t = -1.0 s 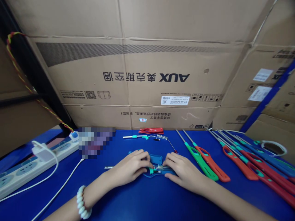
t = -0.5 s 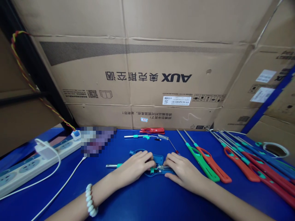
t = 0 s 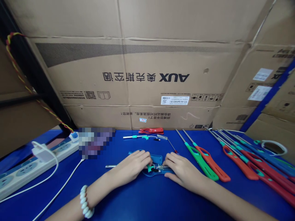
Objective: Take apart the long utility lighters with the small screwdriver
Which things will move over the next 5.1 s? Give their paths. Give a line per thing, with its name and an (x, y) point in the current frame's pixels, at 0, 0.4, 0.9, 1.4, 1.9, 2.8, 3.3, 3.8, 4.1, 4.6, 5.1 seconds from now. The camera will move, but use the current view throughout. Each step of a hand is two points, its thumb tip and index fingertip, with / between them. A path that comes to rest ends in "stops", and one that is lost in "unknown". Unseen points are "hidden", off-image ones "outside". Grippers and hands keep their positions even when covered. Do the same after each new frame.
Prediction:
green plastic trigger: (150, 168) (150, 169) (150, 167) (148, 196) (146, 199) stops
metal nozzle tube with wired igniter: (113, 166) (114, 166) (113, 166) (121, 166) (119, 166) (121, 168) (120, 171) (115, 168) (115, 169) (120, 164) (120, 164)
left hand: (146, 164)/(149, 168) (148, 165)/(149, 170) (149, 162)/(149, 167) (147, 193)/(152, 191) (152, 170)/(152, 175) (153, 173)/(153, 175) (151, 171)/(151, 174) (152, 178)/(156, 165) (153, 178)/(156, 167) stops
right hand: (166, 174)/(164, 168) (167, 173)/(165, 168) (167, 174)/(165, 169) (171, 158)/(168, 157) (171, 156)/(172, 161) (163, 158)/(160, 160) (163, 176)/(166, 171) (163, 175)/(166, 169) (164, 174)/(166, 167) (166, 176)/(167, 169) (169, 172)/(168, 170)

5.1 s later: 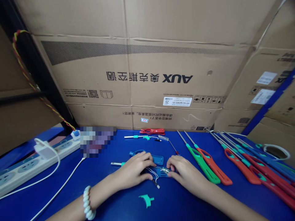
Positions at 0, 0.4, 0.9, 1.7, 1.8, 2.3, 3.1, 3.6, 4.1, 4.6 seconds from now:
metal nozzle tube with wired igniter: (121, 164) (121, 164) (120, 164) (116, 164) (110, 171) (108, 175) (103, 176) (115, 176) stops
clear fuel tank: (166, 171) (166, 169) (165, 168) (166, 167) (166, 167) (165, 167) (177, 147) (168, 163) (166, 169) (165, 172)
left hand: (155, 179)/(157, 168) (155, 178)/(157, 168) (154, 178)/(155, 168) (151, 168)/(151, 171) (152, 172)/(152, 172) (155, 171)/(153, 178) (154, 173)/(151, 179) (158, 171)/(160, 172) (161, 170)/(159, 178) (161, 171)/(157, 180)
right hand: (170, 173)/(169, 172) (167, 169)/(168, 172) (166, 167)/(166, 171) (166, 168)/(166, 171) (166, 168)/(166, 171) (166, 166)/(166, 168) (178, 148)/(176, 150) (169, 164)/(168, 165) (167, 169)/(165, 169) (166, 174)/(163, 176)

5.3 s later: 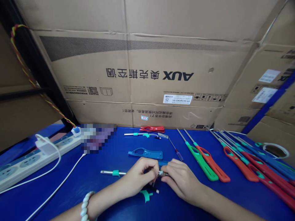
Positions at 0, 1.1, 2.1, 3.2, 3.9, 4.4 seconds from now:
blue lighter cover half: (146, 153) (146, 153) (146, 153) (149, 152) (157, 159) (157, 158)
metal nozzle tube with wired igniter: (119, 173) (121, 173) (127, 174) stops
clear fuel tank: (164, 174) (166, 175) (173, 157) (166, 162) (173, 153) (173, 152)
left hand: (162, 172)/(154, 180) (162, 174)/(155, 182) (154, 149)/(152, 155) (146, 155)/(150, 155) (155, 161)/(159, 162) (153, 164)/(159, 162)
right hand: (163, 178)/(162, 179) (167, 179)/(163, 178) (173, 158)/(172, 163) (166, 164)/(165, 167) (173, 155)/(171, 158) (172, 155)/(171, 157)

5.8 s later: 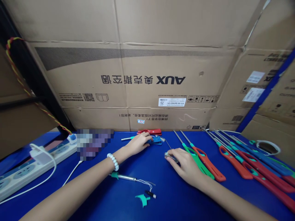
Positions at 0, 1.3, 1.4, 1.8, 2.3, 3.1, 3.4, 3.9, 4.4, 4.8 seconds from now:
green plastic trigger: (143, 199) (143, 199) (143, 199) (143, 199) (143, 199) (143, 199) (144, 190) (143, 171) (142, 158) (142, 154)
metal nozzle tube with wired igniter: (122, 176) (134, 153) (134, 151) (126, 146) (128, 145) stops
clear fuel tank: (169, 156) (163, 157) (162, 156) (159, 147) stops
left hand: (148, 144)/(152, 141) (131, 152)/(133, 155) (133, 149)/(134, 153) (134, 148)/(135, 152) (133, 151)/(138, 152) (145, 170)/(147, 164) (149, 200)/(148, 188) (144, 169)/(145, 170) (137, 156)/(138, 159) (133, 154)/(139, 156)
right hand: (168, 157)/(167, 158) (168, 157)/(165, 161) (167, 157)/(163, 157) (166, 158)/(160, 152) (167, 159)/(161, 153) (172, 153)/(168, 151) (176, 147)/(174, 146) stops

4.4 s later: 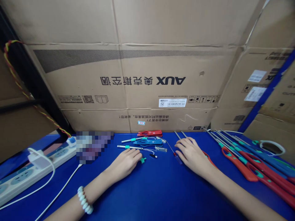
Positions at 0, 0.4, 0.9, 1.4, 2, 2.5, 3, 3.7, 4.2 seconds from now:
green plastic trigger: (143, 160) (143, 156) (144, 155) (144, 154) (145, 153) stops
orange utility lighter: (207, 157) (207, 157) (207, 157) (207, 157) (207, 157) (207, 157) (208, 163) (208, 161) (210, 159)
left hand: (138, 158)/(139, 162) (134, 156)/(140, 158) (134, 157)/(142, 158) (136, 158)/(144, 157) (135, 160)/(147, 155) (138, 159)/(147, 154) (139, 159)/(148, 153) (139, 157)/(147, 152) (138, 157)/(145, 151)
right hand: (178, 149)/(175, 148) (178, 149)/(175, 149) (178, 149)/(175, 149) (176, 152)/(175, 154) (175, 153)/(174, 154) (184, 145)/(183, 145) (191, 150)/(197, 153) (196, 147)/(199, 148) (198, 144)/(199, 144)

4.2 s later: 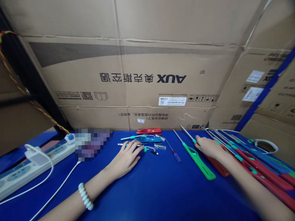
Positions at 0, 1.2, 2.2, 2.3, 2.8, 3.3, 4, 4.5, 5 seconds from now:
orange utility lighter: (208, 156) (148, 171) (152, 164) (150, 167) (141, 164) (140, 168) (139, 172) (139, 175) (140, 175)
small purple-handled screwdriver: (173, 152) (173, 152) (173, 152) (173, 152) (173, 152) (172, 150) (181, 142) (173, 156) (172, 158)
left hand: (138, 154)/(145, 149) (143, 169)/(141, 172) (136, 161)/(132, 159) (138, 169)/(137, 159) (138, 168)/(140, 169) (137, 175)/(137, 175) (144, 181)/(155, 176) (149, 180)/(156, 179) (149, 181)/(158, 179)
right hand: (197, 143)/(197, 142) (165, 182)/(158, 171) (167, 175)/(159, 167) (165, 177)/(157, 167) (166, 170)/(159, 161) (174, 152)/(174, 155) (182, 141)/(185, 144) (174, 153)/(174, 156) (173, 157)/(173, 160)

